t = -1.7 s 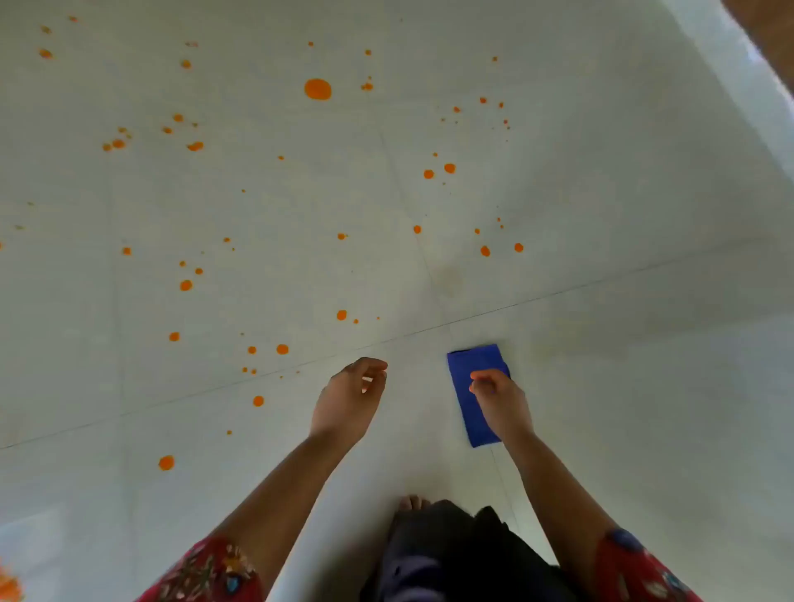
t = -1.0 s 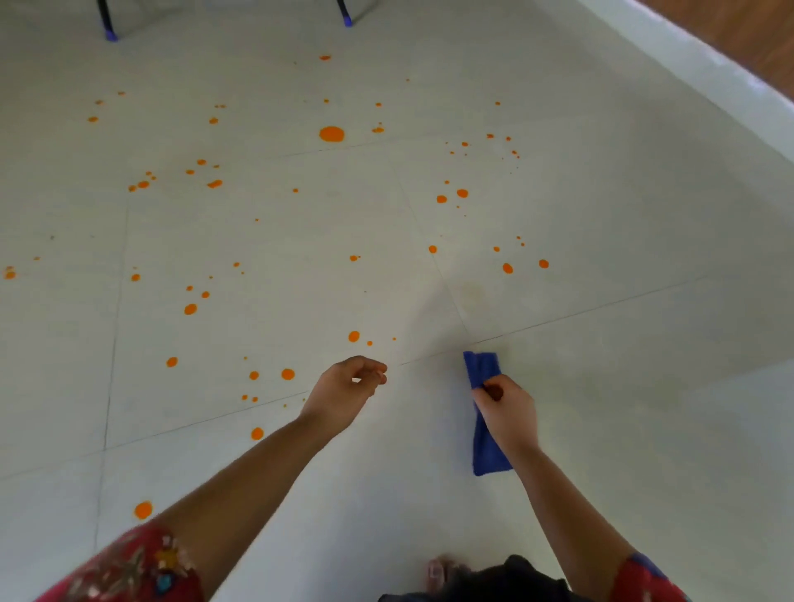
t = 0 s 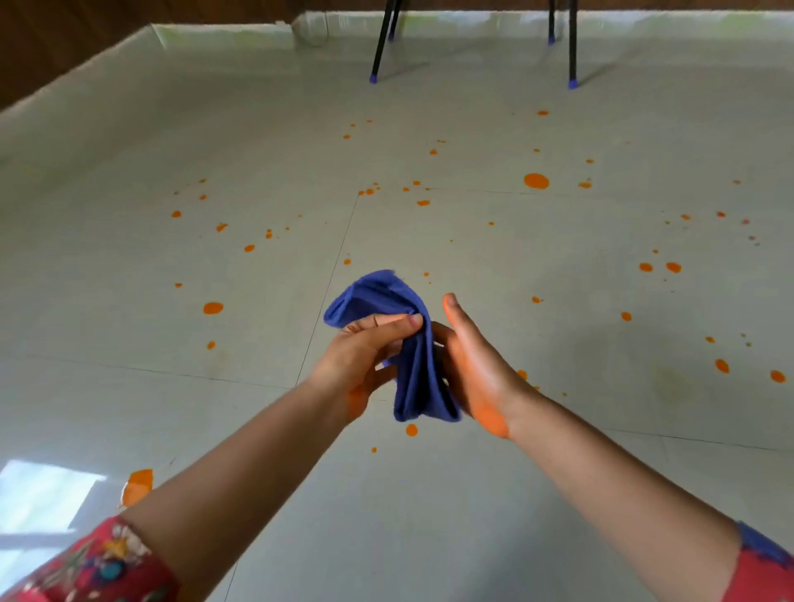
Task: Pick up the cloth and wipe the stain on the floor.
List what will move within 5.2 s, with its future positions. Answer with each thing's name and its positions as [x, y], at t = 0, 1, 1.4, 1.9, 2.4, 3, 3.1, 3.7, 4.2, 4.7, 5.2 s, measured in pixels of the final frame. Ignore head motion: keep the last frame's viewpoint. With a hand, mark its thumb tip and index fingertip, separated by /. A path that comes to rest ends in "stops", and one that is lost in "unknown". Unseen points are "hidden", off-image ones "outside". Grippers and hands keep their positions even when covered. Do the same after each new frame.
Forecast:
blue cloth: [403, 341] [446, 381] [389, 416] [253, 416] [272, 547] [218, 601] [184, 592] [136, 558] [114, 551] [56, 537] [86, 524]
left hand: [419, 323]/[417, 324] [388, 358]/[394, 360] [310, 389]/[319, 382] [125, 517]/[134, 501] [58, 586]/[53, 552] [49, 598]/[34, 562] outside/[1, 583] outside outside outside outside
right hand: [442, 297]/[392, 320] [499, 332]/[468, 334] [406, 394]/[389, 403] [282, 449]/[266, 461] [240, 576]/[240, 516] outside outside [107, 569]/[85, 552] [81, 569]/[50, 561] [18, 553]/[12, 537] [48, 542]/[34, 525]

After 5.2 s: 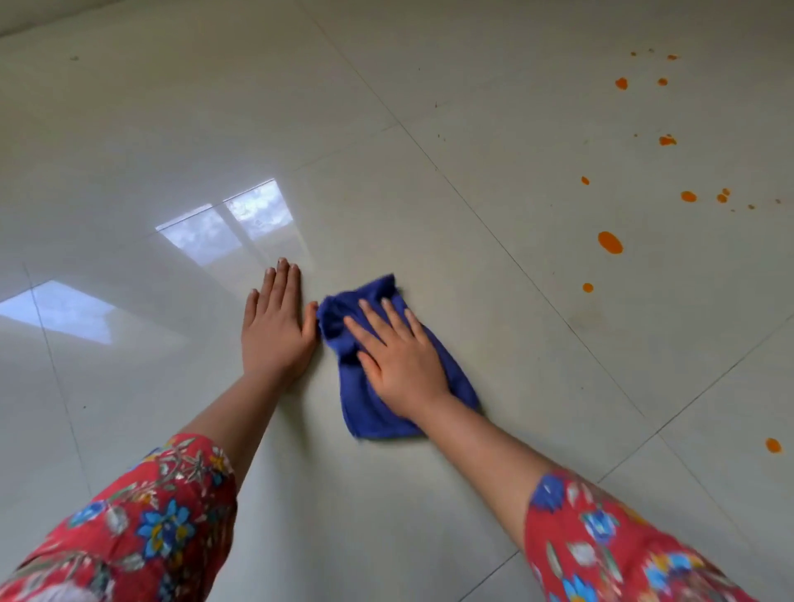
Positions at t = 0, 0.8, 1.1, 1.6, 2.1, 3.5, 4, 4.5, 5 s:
blue cloth: [391, 361] [525, 382] [512, 366] [498, 463] [599, 589] [711, 600] outside outside outside
left hand: [311, 303]/[290, 268] [400, 341]/[378, 295] [396, 341]/[385, 298] [413, 358]/[417, 318] [536, 428]/[539, 383] [598, 462]/[622, 413] [641, 518]/[635, 456] [727, 558]/[722, 500] [713, 524]/[716, 474]
right hand: [364, 352]/[356, 320] [510, 361]/[522, 328] [495, 349]/[505, 316] [462, 450]/[471, 398] [570, 551]/[575, 501] outside/[714, 539] outside/[683, 570] [769, 559]/[773, 514] outside/[792, 583]

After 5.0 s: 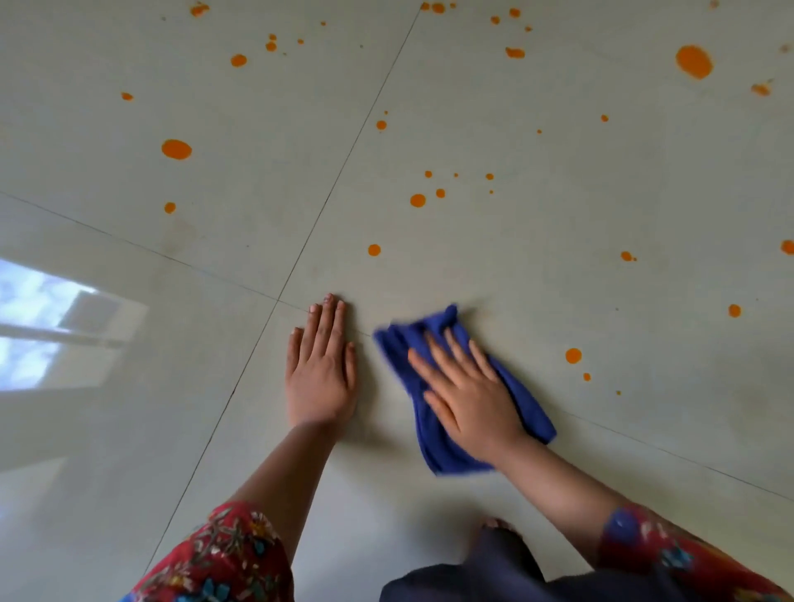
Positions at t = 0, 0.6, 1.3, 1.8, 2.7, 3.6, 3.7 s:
blue cloth: [462, 392] [495, 321] [460, 329] [440, 278] [557, 364] [564, 328] [542, 369]
left hand: [344, 345]/[334, 304] [345, 346]/[336, 304] [340, 318]/[326, 277] [336, 310]/[318, 268] [437, 327]/[432, 284] [463, 345]/[456, 301] [465, 343]/[457, 298]
right hand: [430, 384]/[421, 345] [468, 306]/[467, 273] [430, 322]/[416, 292] [410, 270]/[404, 242] [534, 344]/[545, 315] [543, 309]/[550, 283] [516, 353]/[514, 318]

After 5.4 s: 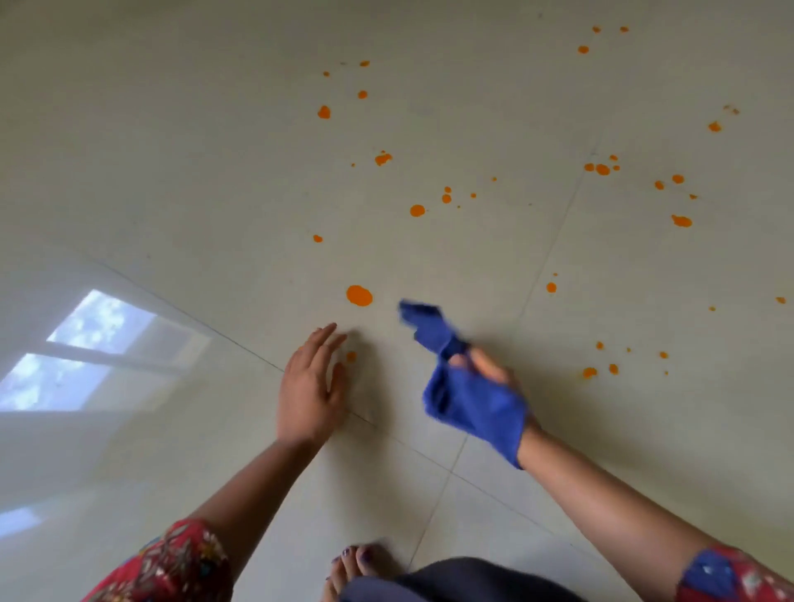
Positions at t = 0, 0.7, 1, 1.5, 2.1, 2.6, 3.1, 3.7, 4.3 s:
blue cloth: [468, 387] [366, 382] [369, 314] [366, 318] [269, 338] [195, 295] [193, 211] [144, 228] [180, 199]
left hand: [340, 363]/[343, 338] [247, 362]/[235, 329] [247, 357]/[230, 328] [176, 341]/[161, 311] [126, 326]/[96, 304] [131, 324]/[107, 310] [129, 272]/[107, 252] [132, 276]/[111, 261] [139, 272]/[123, 249]
right hand: [454, 377]/[438, 393] [332, 403]/[308, 371] [332, 315]/[328, 290] [329, 320]/[323, 288] [229, 353]/[210, 327] [156, 307]/[136, 289] [158, 213]/[151, 195] [108, 238]/[90, 228] [142, 201]/[142, 188]

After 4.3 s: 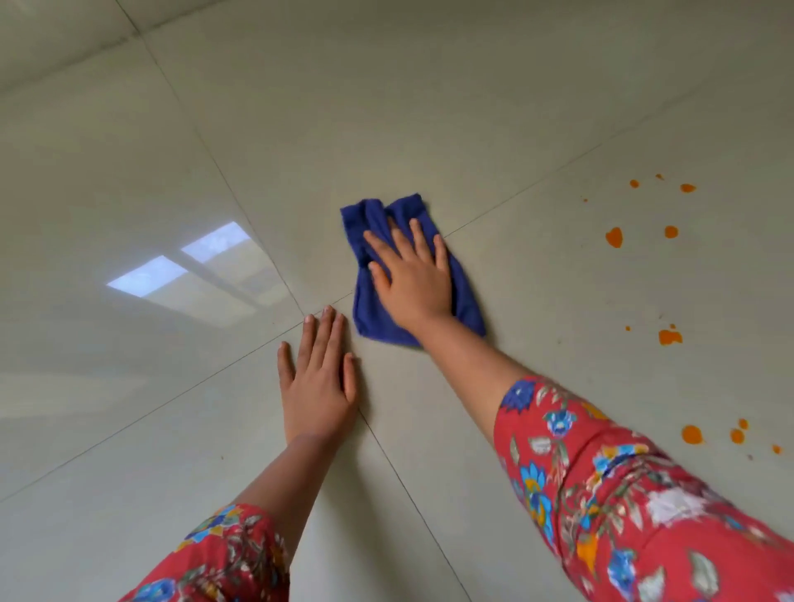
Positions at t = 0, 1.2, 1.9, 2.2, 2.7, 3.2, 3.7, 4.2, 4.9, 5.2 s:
blue cloth: [409, 273] [572, 284] [635, 248] [611, 231] [648, 193] [653, 212] [618, 287] [685, 282] [573, 396] [587, 350]
left hand: [344, 355]/[335, 314] [482, 293]/[486, 252] stops
right hand: [376, 266]/[374, 240] [551, 262]/[564, 238] [618, 226]/[634, 208] [588, 214]/[597, 193] [628, 177]/[643, 155] [634, 192]/[650, 172] [589, 273]/[587, 246] [662, 257]/[679, 235] [541, 382]/[538, 342] [551, 331]/[558, 297]

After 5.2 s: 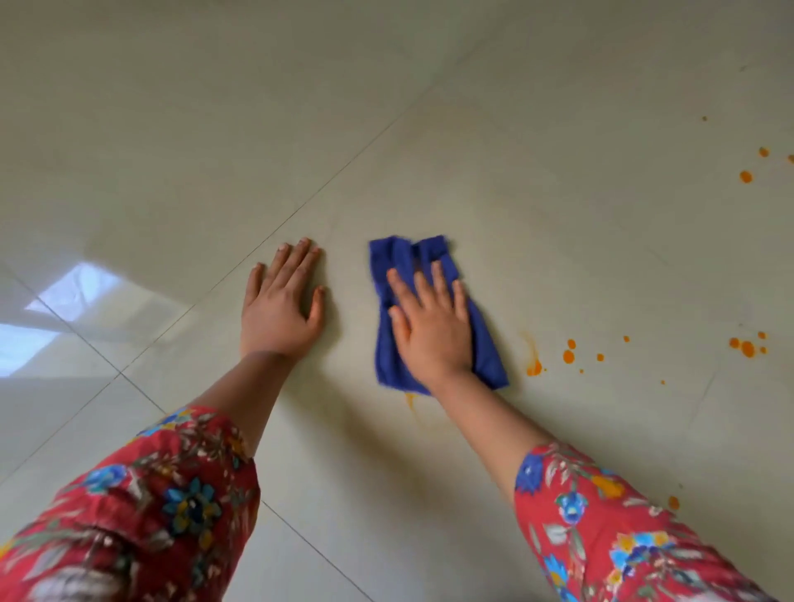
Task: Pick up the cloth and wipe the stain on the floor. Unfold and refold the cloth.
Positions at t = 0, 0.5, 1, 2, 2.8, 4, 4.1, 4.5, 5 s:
blue cloth: [432, 318] [416, 424] [524, 452] [620, 347] [570, 518] outside outside outside outside
left hand: [318, 290]/[314, 249] [314, 293]/[318, 259] [446, 393]/[440, 346] [466, 408]/[473, 361] [451, 420]/[459, 383] outside outside outside outside
right hand: [395, 308]/[397, 273] [378, 422]/[371, 380] [489, 439]/[486, 398] [599, 329]/[605, 302] [526, 514]/[513, 473] outside outside outside outside

